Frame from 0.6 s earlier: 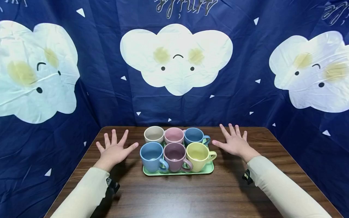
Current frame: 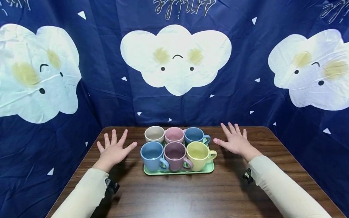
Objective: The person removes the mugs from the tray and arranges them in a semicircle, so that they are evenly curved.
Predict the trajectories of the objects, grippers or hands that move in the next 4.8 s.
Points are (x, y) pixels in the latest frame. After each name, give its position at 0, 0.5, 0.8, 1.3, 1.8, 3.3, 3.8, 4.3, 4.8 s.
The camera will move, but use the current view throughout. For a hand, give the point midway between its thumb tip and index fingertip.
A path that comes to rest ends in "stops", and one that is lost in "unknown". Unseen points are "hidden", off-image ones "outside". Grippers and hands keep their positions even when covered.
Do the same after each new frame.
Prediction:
light green tray: (179, 160) (179, 160) (179, 160) (179, 161) (178, 161) (160, 159) stops
darker blue mug: (194, 136) (194, 136) (194, 136) (194, 136) (194, 135) (176, 135) stops
yellow mug: (197, 156) (197, 156) (197, 156) (197, 156) (197, 156) (176, 155) stops
purple mug: (174, 156) (174, 156) (174, 156) (174, 156) (175, 156) (153, 155) stops
light blue mug: (153, 156) (153, 156) (153, 156) (153, 156) (153, 155) (131, 155) stops
pink mug: (174, 135) (174, 135) (174, 135) (174, 135) (174, 135) (156, 134) stops
beige mug: (154, 134) (154, 134) (154, 134) (154, 134) (155, 134) (136, 134) stops
left hand: (125, 137) (125, 143) (129, 152) (140, 162) (143, 164) (124, 164) stops
right hand: (214, 131) (217, 137) (213, 148) (206, 162) (204, 163) (185, 161) (188, 151) (186, 133) (182, 134)

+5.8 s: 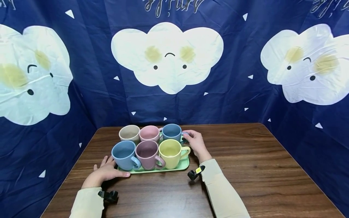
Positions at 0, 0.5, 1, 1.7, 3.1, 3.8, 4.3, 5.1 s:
darker blue mug: (172, 133) (177, 130) (184, 129) (192, 130) (195, 139) stops
right hand: (178, 134) (183, 130) (190, 127) (199, 128) (204, 138) (207, 134) (205, 125) (185, 135)

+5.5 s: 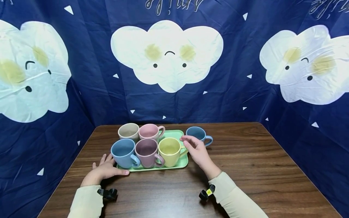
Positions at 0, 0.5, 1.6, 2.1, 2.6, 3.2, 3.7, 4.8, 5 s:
yellow mug: (170, 152) (170, 152) (170, 151) (173, 146) (177, 136) (188, 127) (197, 122) (211, 117) (213, 118)
right hand: (178, 140) (177, 145) (177, 150) (181, 144) (185, 135) (196, 125) (205, 121) (220, 117) (221, 117)

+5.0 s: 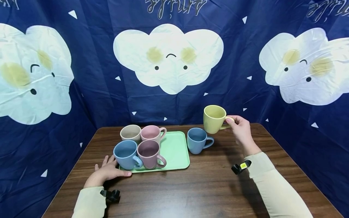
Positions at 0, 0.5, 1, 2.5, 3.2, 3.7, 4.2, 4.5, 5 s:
yellow mug: (214, 119) (214, 123) (214, 127) (209, 130) stops
right hand: (222, 118) (222, 123) (221, 127) (217, 131) (213, 119) (193, 124) (173, 136) (164, 146) (155, 157)

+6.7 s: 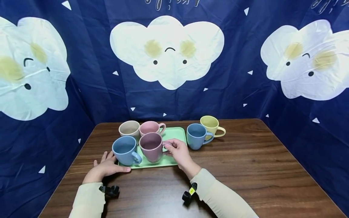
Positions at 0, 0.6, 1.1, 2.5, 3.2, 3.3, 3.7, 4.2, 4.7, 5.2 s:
purple mug: (152, 147) (162, 134) (169, 127) (199, 108) (214, 107) (216, 107) (225, 109) (228, 113) (228, 118) (227, 122)
right hand: (159, 145) (169, 133) (178, 126) (208, 109) (222, 107) (224, 108) (233, 110) (236, 114) (235, 120) (233, 125)

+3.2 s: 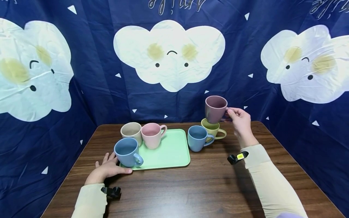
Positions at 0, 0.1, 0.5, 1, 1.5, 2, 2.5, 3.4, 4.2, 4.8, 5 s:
purple mug: (215, 109) (218, 110) (226, 111) (230, 116) (229, 121) (228, 125) (227, 128) (228, 129) (232, 129) stops
right hand: (223, 109) (225, 110) (234, 112) (237, 117) (235, 123) (233, 127) (233, 130) (233, 132) (237, 125) (213, 111) (201, 110)

